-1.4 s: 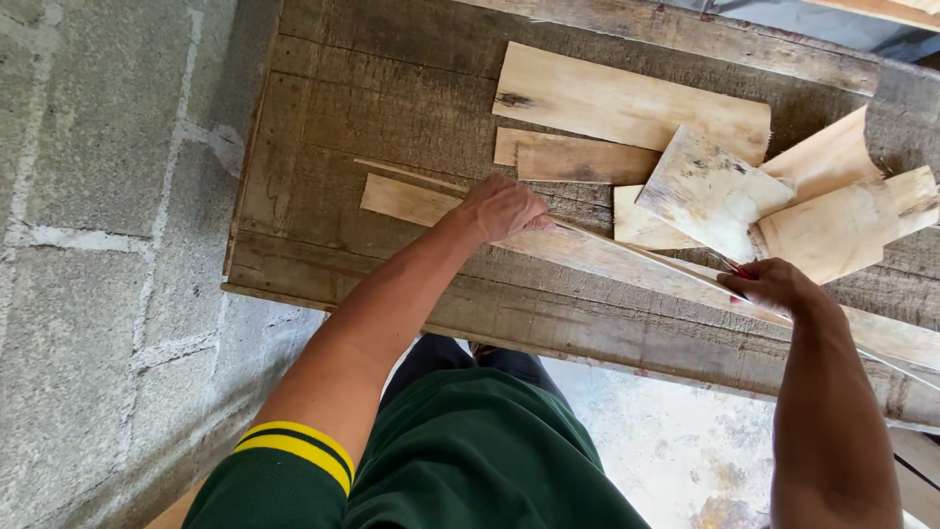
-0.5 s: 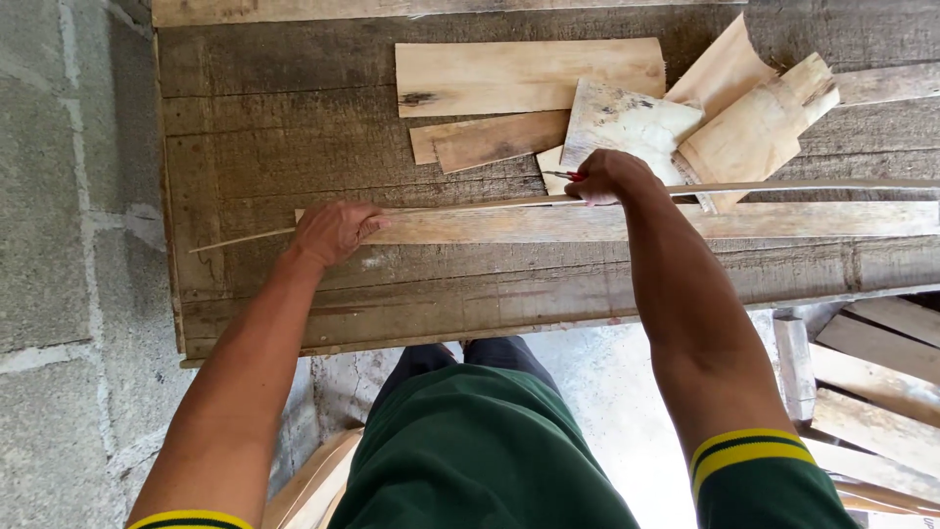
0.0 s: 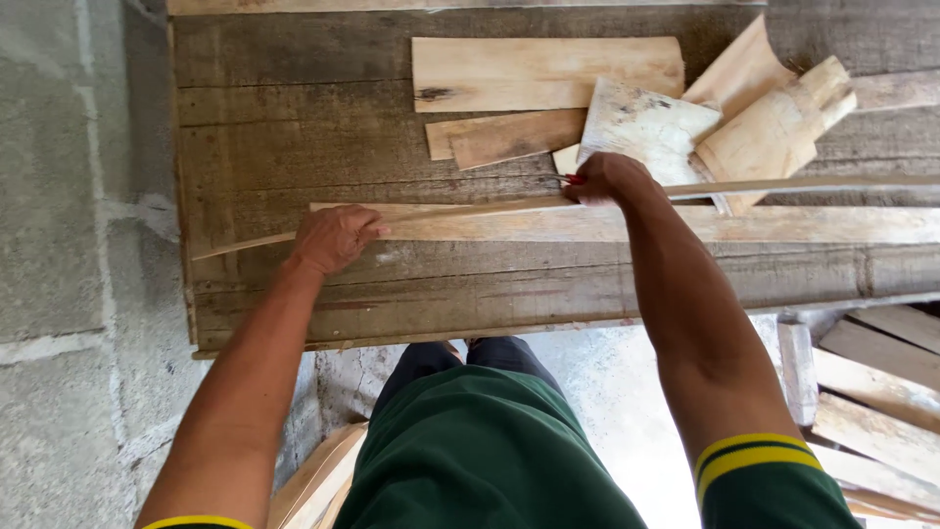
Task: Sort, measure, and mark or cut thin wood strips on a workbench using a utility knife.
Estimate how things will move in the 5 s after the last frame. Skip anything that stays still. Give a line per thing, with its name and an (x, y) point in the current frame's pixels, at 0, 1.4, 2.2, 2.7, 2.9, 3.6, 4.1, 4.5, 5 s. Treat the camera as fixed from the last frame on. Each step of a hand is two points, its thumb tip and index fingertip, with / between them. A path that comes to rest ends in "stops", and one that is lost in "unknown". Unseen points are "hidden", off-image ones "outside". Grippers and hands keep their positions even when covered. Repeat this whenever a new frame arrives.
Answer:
red utility knife: (571, 179) (533, 255) (533, 261) (558, 203) (586, 190) (676, 89) (781, 139) (830, 190) (859, 167)
long wood strip with grey end: (558, 203) (521, 272) (532, 279) (532, 284) (536, 287) (508, 309) stops
short brown wood strip: (517, 138) (517, 138) (517, 138) (517, 138) (517, 138) (517, 138) (556, 108) (553, 117) (642, 115)
square stained whitish veneer sheet: (646, 132) (646, 132) (646, 132) (646, 132) (646, 132) (646, 132) (717, 156) (734, 203) (774, 165)
curled pinkish veneer sheet: (739, 73) (739, 73) (739, 73) (739, 73) (739, 73) (739, 73) (795, 120) (804, 155) (824, 147)
tan rectangular veneer sheet: (756, 150) (756, 150) (756, 150) (756, 150) (756, 150) (802, 95) (844, 119) (842, 148) (839, 181)
pale veneer sheet with rough end: (567, 160) (567, 160) (567, 160) (567, 160) (567, 160) (567, 160) (663, 149) (672, 171) (697, 144)
oblong dark-streaked veneer piece: (822, 93) (822, 93) (822, 93) (822, 93) (822, 93) (822, 93) (932, 35) outside outside
left hand: (386, 229)/(376, 221) (354, 310)/(334, 276) (347, 304)/(340, 273) (347, 313)/(333, 280) (355, 305)/(333, 277) (585, 173)/(561, 129) (566, 109)/(564, 79) (575, 116)/(571, 85) (626, 99)/(629, 104)
right hand: (566, 192)/(585, 194) (528, 266)/(541, 254) (519, 270)/(534, 254) (552, 206)/(560, 186) (583, 187)/(589, 183) (687, 115)/(682, 41) (768, 125)/(782, 124) (791, 178)/(790, 159) (816, 154)/(815, 136)

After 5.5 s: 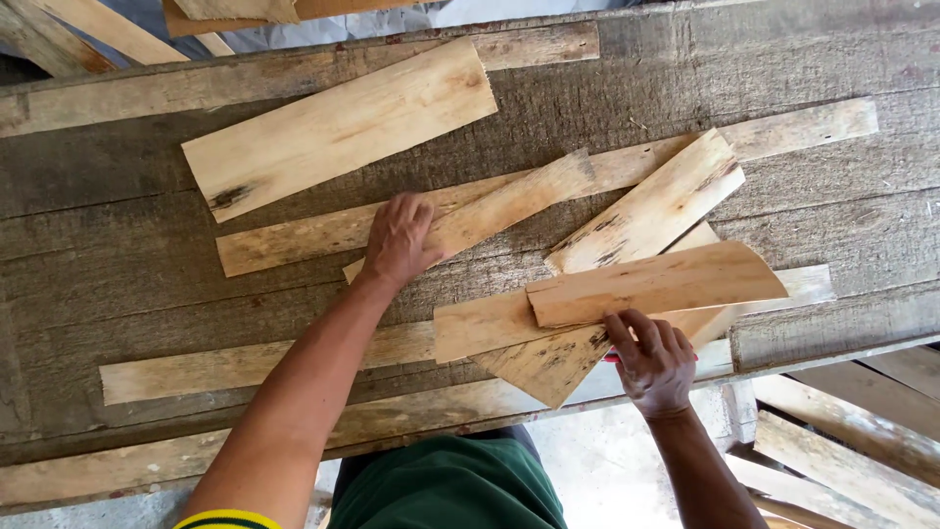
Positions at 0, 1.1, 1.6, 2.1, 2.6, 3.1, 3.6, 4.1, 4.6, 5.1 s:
red utility knife: (617, 357) (601, 242) (491, 299) (463, 337) (509, 338) (507, 334) (500, 326) (525, 326) (393, 340) (412, 308)
long speckled wood strip: (609, 169) (609, 169) (609, 169) (609, 169) (277, 283) (325, 287) (180, 418) (383, 382) (219, 450) (161, 493)
short brown wood strip: (470, 220) (275, 259) (284, 245) (463, 298) (504, 300) (502, 301) (475, 317) (457, 339) stops
square stained whitish veneer sheet: (546, 361) (471, 346) (268, 375) stops
curled pinkish veneer sheet: (656, 285) (665, 214) stops
tan rectangular veneer sheet: (702, 316) (671, 313) stops
pale veneer sheet with rough end: (492, 325) (552, 245) stops
left hand: (439, 252)/(428, 208) (274, 309)/(274, 301) (273, 306)/(277, 296) (321, 259)/(327, 243) (305, 243)/(302, 229) (277, 251)/(279, 253) (188, 309)/(183, 304) (210, 422)/(203, 400) (271, 439)/(262, 394) (199, 506)/(207, 484)
right hand: (620, 335)/(611, 309) (607, 242)/(600, 197) (486, 299)/(482, 280) (445, 318)/(449, 315) (497, 314)/(509, 317) (495, 315)/(520, 315) (495, 305)/(502, 291) (518, 296)/(522, 301) (378, 324)/(389, 320) (403, 282)/(402, 282)

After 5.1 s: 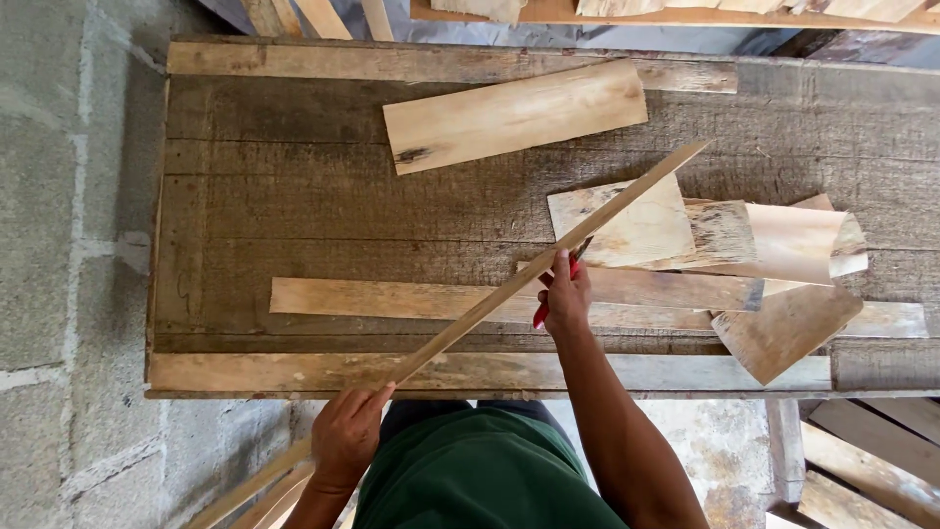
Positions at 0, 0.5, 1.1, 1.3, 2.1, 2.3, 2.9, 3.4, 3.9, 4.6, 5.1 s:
red utility knife: (562, 276) (518, 278) (468, 290) (442, 308) (544, 219) (555, 218) (562, 179) (414, 123) (341, 110) stops
long speckled wood strip: (455, 331) (434, 338) (413, 356) (409, 356) (395, 414) (395, 415) (407, 404) (369, 380) (377, 362) (387, 348) (384, 331)
left hand: (378, 402)/(391, 383) (358, 432)/(360, 414) (345, 429)/(343, 419) (374, 415)/(370, 397) (346, 462)/(356, 452) (354, 456)/(368, 449) (361, 444)/(384, 454) (334, 426)/(316, 402) (350, 391)/(308, 365) (354, 363)/(320, 343) (354, 353)/(317, 334)
right hand: (563, 250)/(554, 253) (506, 255)/(507, 249) (433, 288)/(455, 284) (408, 312)/(435, 300) (527, 211)/(518, 199) (536, 208)/(531, 192) (531, 172)/(534, 168) (402, 136)/(404, 128) (343, 117)/(339, 108) stops

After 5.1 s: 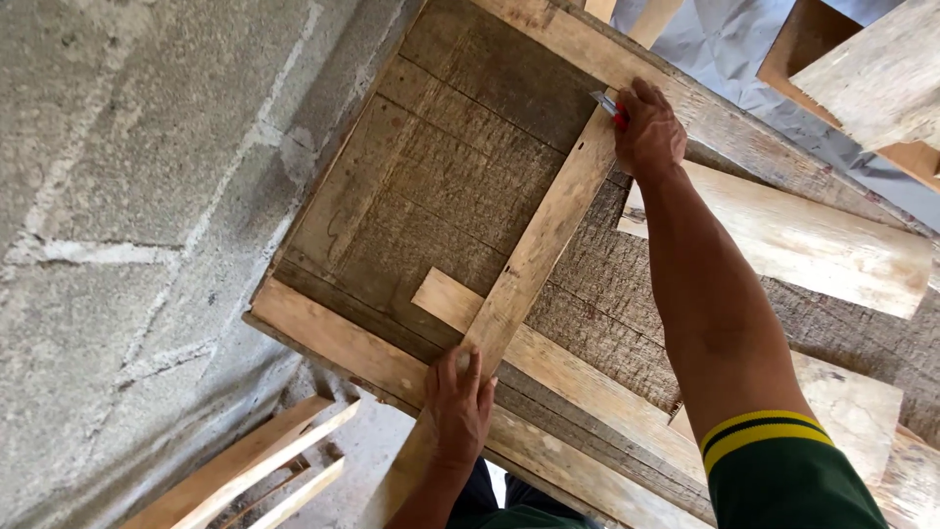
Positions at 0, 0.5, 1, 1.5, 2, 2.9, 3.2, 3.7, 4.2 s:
red utility knife: (615, 112) (617, 106) (570, 347) (536, 443) (574, 409) (507, 370) (486, 366) (479, 357) (479, 358)
long speckled wood strip: (488, 335) (483, 334) (486, 328) (483, 336) (475, 356) (469, 356) stops
left hand: (493, 377)/(475, 342) (489, 369)/(473, 341) (492, 368)/(475, 339) (492, 370)/(477, 338) (496, 375)/(479, 348) (488, 381)/(475, 355) (486, 375)/(473, 365) stops
right hand: (618, 118)/(616, 103) (617, 112)/(618, 95) (573, 339)/(570, 336) (544, 444)/(534, 411) (565, 420)/(569, 407) (522, 393)/(503, 353) (511, 383)/(484, 352) (506, 375)/(483, 345) (515, 372)/(481, 346)

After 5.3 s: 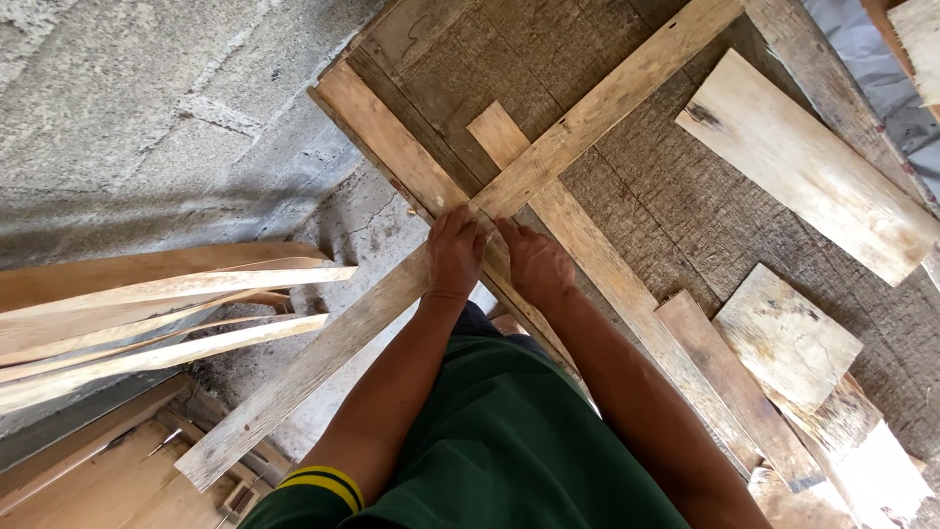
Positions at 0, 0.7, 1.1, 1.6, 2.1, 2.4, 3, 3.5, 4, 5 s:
red utility knife: (495, 225) (506, 233) (510, 236) (499, 220) (495, 218) (495, 218) (487, 216) (506, 232) (542, 268) (700, 427)
long speckled wood strip: (470, 223) (472, 219) (472, 218) (470, 219) (470, 216) (470, 216) (470, 218) (472, 215) (475, 221) (659, 315)
left hand: (487, 237)/(477, 226) (486, 236)/(478, 224) (485, 236)/(477, 223) (484, 237)/(477, 225) (485, 236)/(478, 225) (484, 236)/(480, 224) (482, 234)/(481, 226) (485, 233)/(479, 222) (483, 234)/(471, 201) (675, 330)/(691, 325)
right hand: (521, 257)/(501, 217) (532, 269)/(510, 227) (536, 274)/(515, 232) (522, 255)/(513, 219) (509, 244)/(497, 207) (510, 243)/(497, 207) (507, 249)/(493, 207) (532, 272)/(513, 228) (550, 295)/(548, 256) (679, 428)/(712, 419)

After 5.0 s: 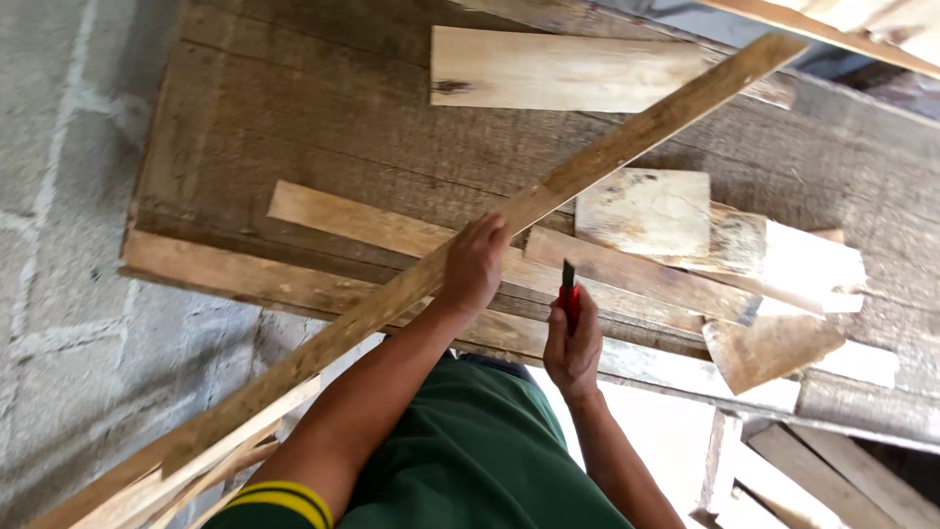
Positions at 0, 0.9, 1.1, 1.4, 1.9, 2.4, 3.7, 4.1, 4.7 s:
red utility knife: (568, 298) (642, 272) (665, 279) (640, 272) (616, 264) (608, 260) (613, 272) (612, 276) (609, 278)
long speckled wood strip: (477, 240) (543, 265) (544, 262) (532, 265) (558, 267) (556, 272) (565, 272) (559, 270) (555, 266)
left hand: (499, 240)/(506, 226) (581, 264)/(582, 262) (588, 244)/(583, 246) (592, 234)/(594, 237) (593, 276)/(588, 257) (585, 270)/(585, 254) (593, 267)/(592, 245) (586, 267)/(584, 250) (591, 268)/(584, 261)
right hand: (556, 312)/(571, 284) (632, 285)/(651, 260) (654, 291)/(668, 272) (637, 288)/(651, 259) (613, 285)/(623, 255) (608, 285)/(616, 257) (616, 301)/(619, 267) (614, 303)/(617, 274) (614, 312)/(618, 280)

